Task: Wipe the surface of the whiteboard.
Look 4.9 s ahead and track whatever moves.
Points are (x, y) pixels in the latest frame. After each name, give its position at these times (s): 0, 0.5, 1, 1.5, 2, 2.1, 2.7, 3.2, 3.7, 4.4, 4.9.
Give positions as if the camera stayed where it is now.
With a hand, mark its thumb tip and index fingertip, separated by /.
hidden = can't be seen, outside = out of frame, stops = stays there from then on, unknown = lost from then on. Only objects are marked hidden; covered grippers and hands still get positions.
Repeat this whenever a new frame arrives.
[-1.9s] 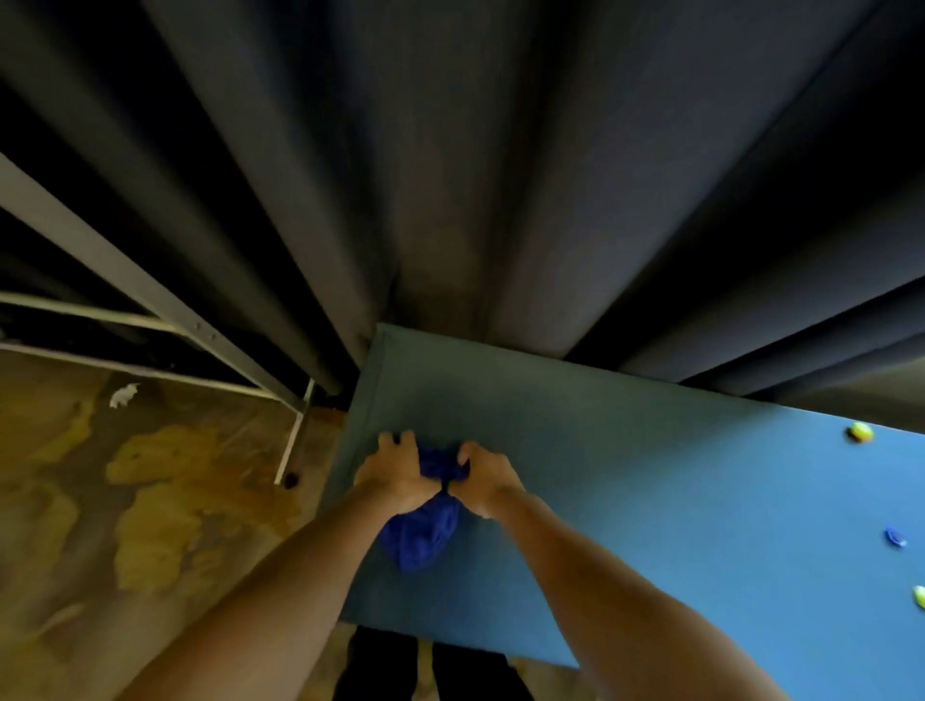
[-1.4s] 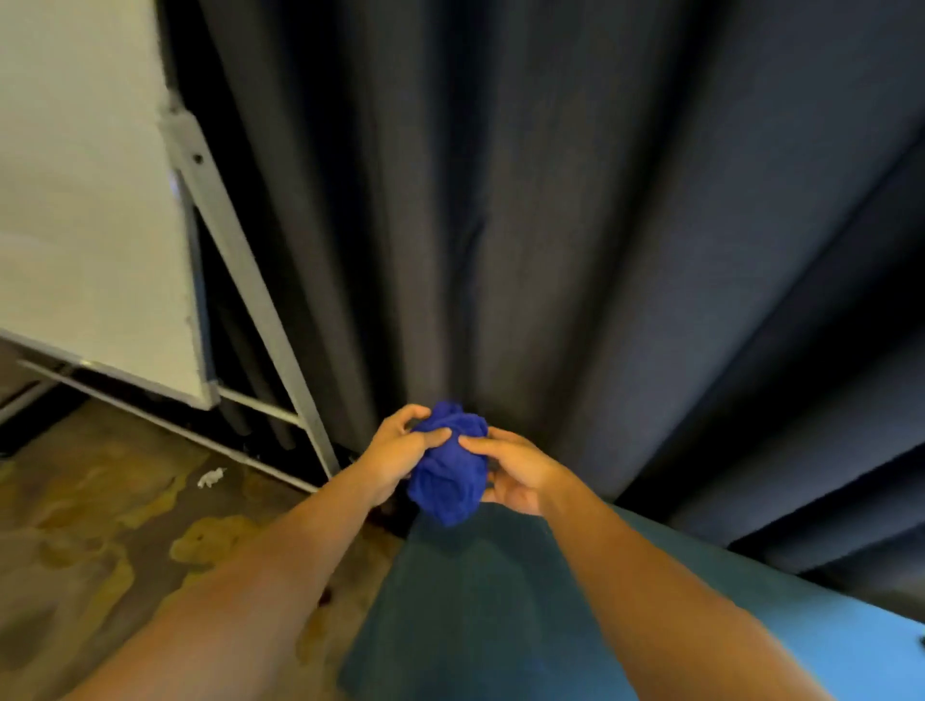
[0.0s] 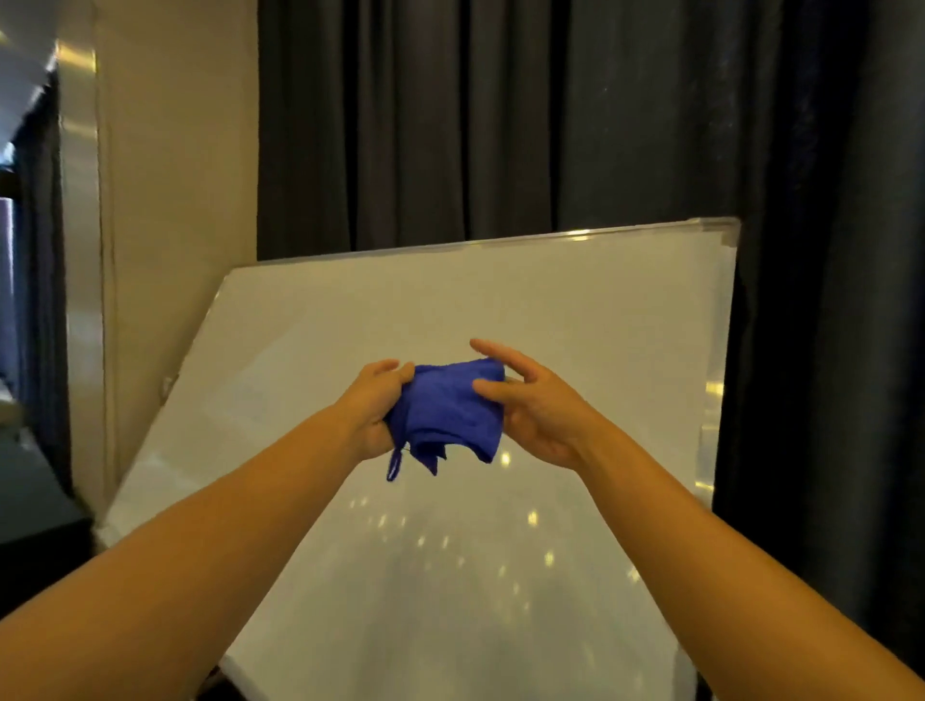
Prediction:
blue cloth: (449, 411) (430, 325) (427, 250) (435, 240) (466, 242) (497, 242) (467, 245) (576, 237) (622, 236) (655, 288) (613, 449)
left hand: (421, 366)/(419, 366) (426, 326)/(433, 315) (431, 231)/(428, 242) (439, 226)/(437, 239) (455, 272)/(448, 233) (455, 276)/(449, 237) (463, 279)/(451, 241) (515, 285)/(500, 244) (583, 281)/(558, 238) (618, 349)/(632, 282) (617, 491)/(655, 420)
right hand: (476, 382)/(471, 347) (467, 328)/(460, 313) (467, 239)/(457, 228) (424, 263)/(438, 229) (474, 266)/(486, 233) (494, 255)/(524, 222) (473, 269)/(481, 241) (564, 255)/(586, 223) (592, 267)/(622, 228) (642, 286)/(707, 273) (626, 459)/(687, 466)

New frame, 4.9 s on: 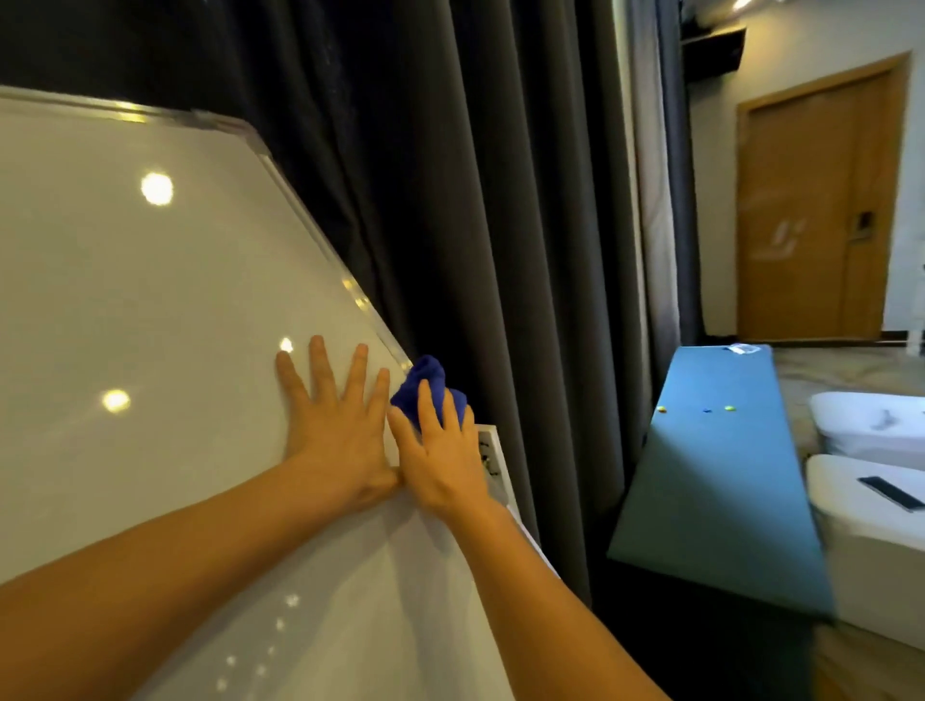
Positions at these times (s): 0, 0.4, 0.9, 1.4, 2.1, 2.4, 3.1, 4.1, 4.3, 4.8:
blue cloth: (429, 396) (474, 440) (599, 608) (598, 633) (602, 689) outside outside outside outside outside
left hand: (420, 449)/(384, 356) (455, 486)/(424, 385) (499, 556)/(456, 440) (544, 666)/(520, 541) outside/(554, 636) outside/(553, 657) outside/(602, 657) outside outside outside
right hand: (395, 414)/(430, 379) (436, 463)/(468, 423) (567, 602)/(592, 584) (549, 618)/(578, 588) (592, 682)/(596, 682) outside outside outside outside outside

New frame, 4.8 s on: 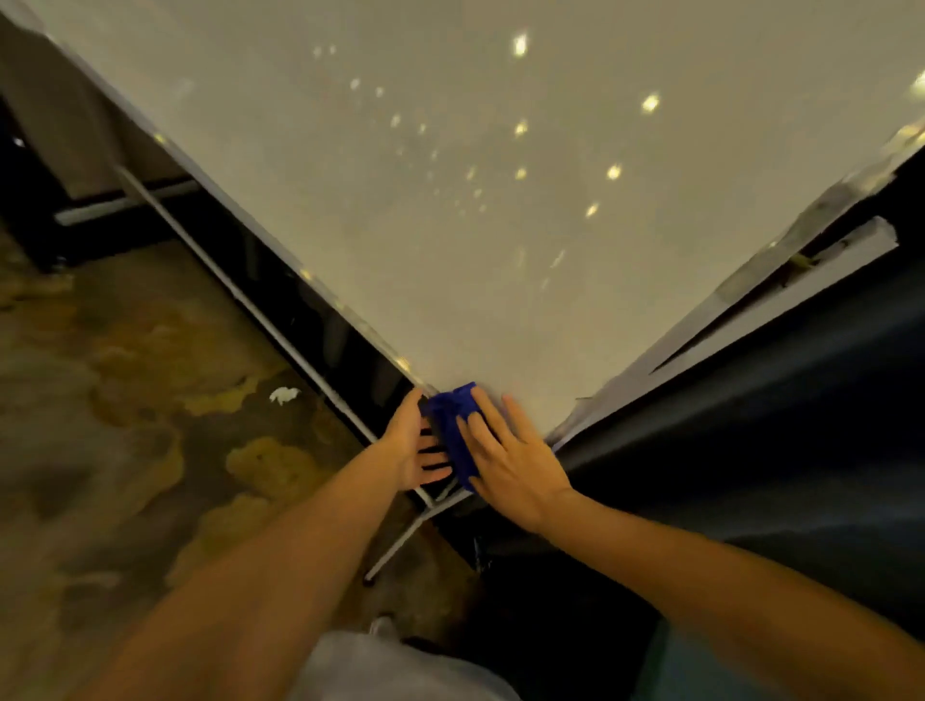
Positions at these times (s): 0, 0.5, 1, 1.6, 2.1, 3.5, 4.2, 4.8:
blue cloth: (455, 428) (389, 340) (349, 294) (365, 300) (296, 228) (149, 111) (85, 51) outside
left hand: (428, 387)/(451, 421) (465, 393)/(476, 409) (474, 355)/(424, 390) (488, 341)/(440, 387) (453, 318)/(410, 353) (240, 124)/(223, 181) (153, 46)/(155, 111) outside/(85, 37)
right hand: (473, 472)/(464, 415) (395, 359)/(375, 347) (387, 350)/(346, 324) (389, 317)/(357, 324) (329, 279)/(302, 256) (171, 146)/(147, 129) (96, 66)/(76, 59) outside

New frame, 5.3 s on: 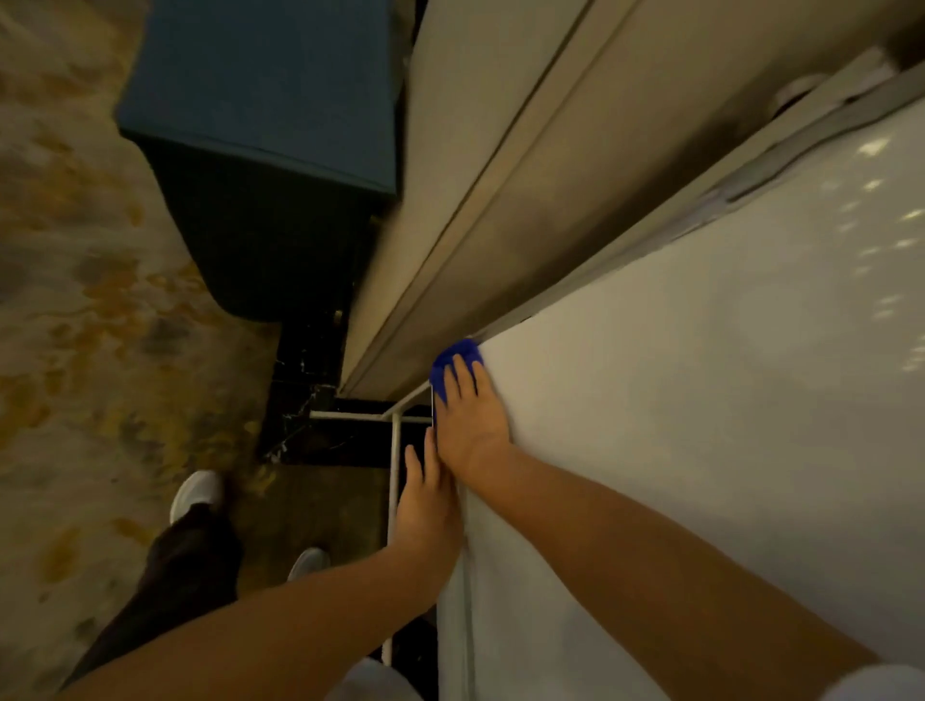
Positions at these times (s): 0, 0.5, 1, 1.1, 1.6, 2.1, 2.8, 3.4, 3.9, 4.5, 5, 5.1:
blue cloth: (457, 371) (477, 309) (533, 290) (577, 258) (610, 236) (671, 209) outside outside hidden hidden hidden hidden
left hand: (469, 514)/(467, 445) (441, 467)/(457, 398) (508, 396)/(481, 323) (513, 398)/(483, 321) (512, 415)/(484, 318) (546, 383)/(495, 310) (883, 334)/(845, 171) outside outside outside outside outside
right hand: (433, 422)/(439, 372) (473, 334)/(468, 282) (518, 338)/(514, 280) (550, 313)/(556, 248) (574, 302)/(587, 232) (607, 277)/(640, 209) outside outside unknown

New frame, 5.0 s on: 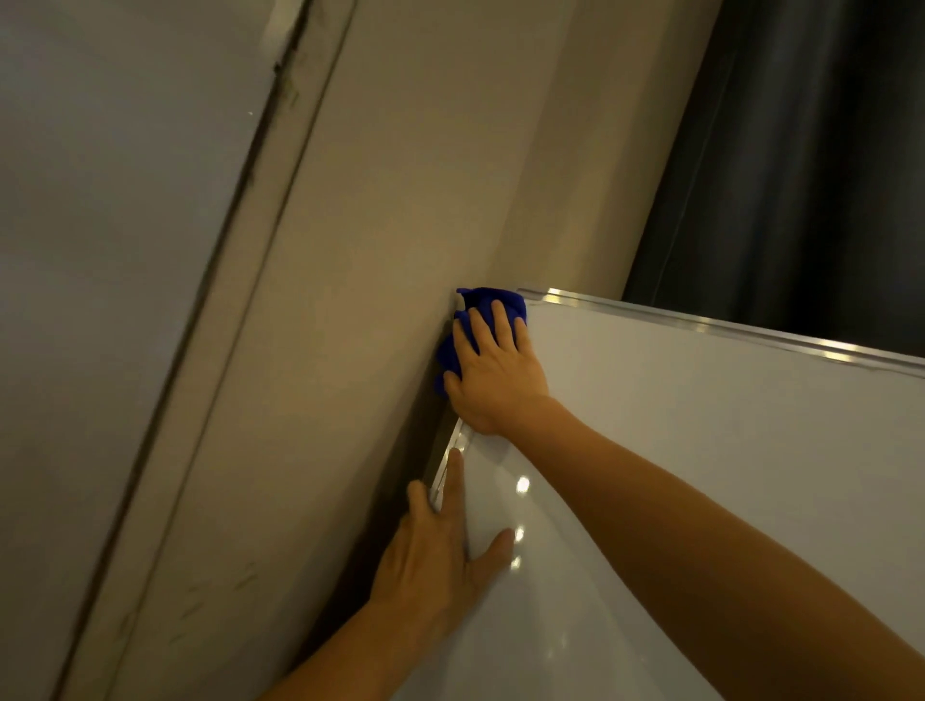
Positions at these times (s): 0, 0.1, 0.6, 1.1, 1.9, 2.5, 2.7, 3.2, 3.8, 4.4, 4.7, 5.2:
blue cloth: (483, 331) (477, 334) (480, 341) (461, 347) (504, 325) (680, 311) (632, 323) (752, 347) outside outside outside outside
left hand: (522, 532)/(456, 448) (518, 538)/(450, 452) (511, 540)/(433, 464) (514, 538)/(443, 459) (588, 447)/(526, 374) (694, 428)/(663, 351) (695, 420)/(636, 345) (711, 413)/(629, 351) outside outside outside outside
right hand: (447, 365)/(459, 313) (442, 369)/(456, 318) (436, 378)/(462, 324) (426, 386)/(446, 320) (501, 327)/(513, 294) (697, 305)/(707, 292) (624, 325)/(630, 290) (774, 386)/(753, 319) outside outside outside outside

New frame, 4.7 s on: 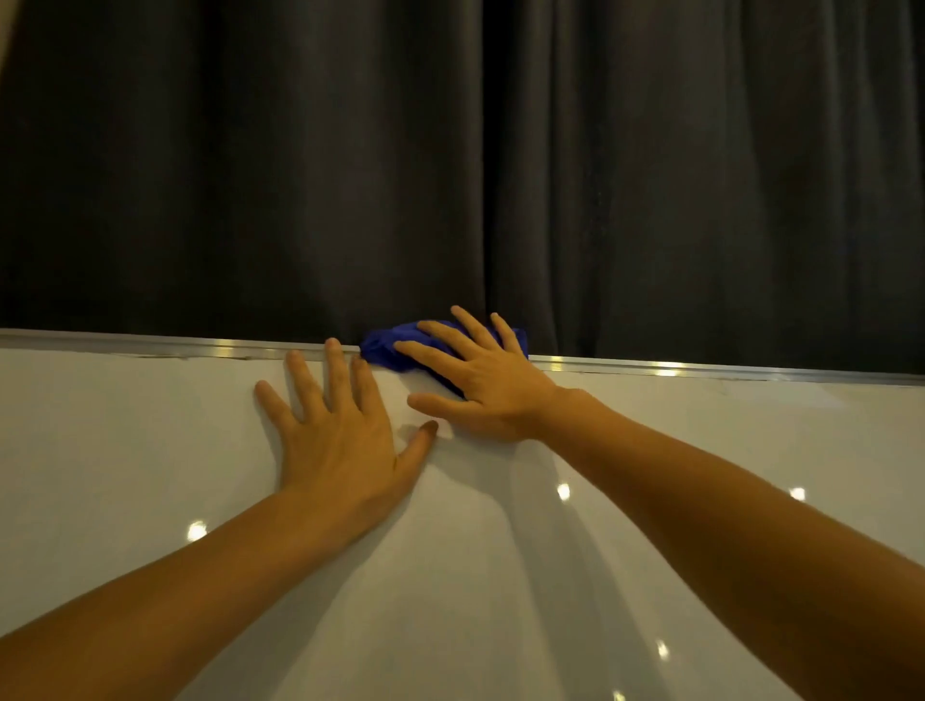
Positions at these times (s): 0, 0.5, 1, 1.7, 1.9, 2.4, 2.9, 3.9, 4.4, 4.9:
blue cloth: (442, 353) (590, 359) (818, 373) (851, 379) (764, 377) (725, 370) (783, 373) outside outside outside
left hand: (429, 415)/(355, 346) (548, 426)/(475, 345) (764, 423)/(662, 361) (822, 434)/(718, 376) (828, 444)/(721, 382) (823, 479)/(734, 399) (849, 470)/(746, 403) outside outside outside
right hand: (412, 391)/(398, 333) (569, 398)/(554, 346) (824, 393)/(783, 356) (850, 391)/(816, 359) (761, 400)/(715, 362) (719, 389)/(672, 360) (766, 394)/(729, 362) outside/(912, 369) outside outside

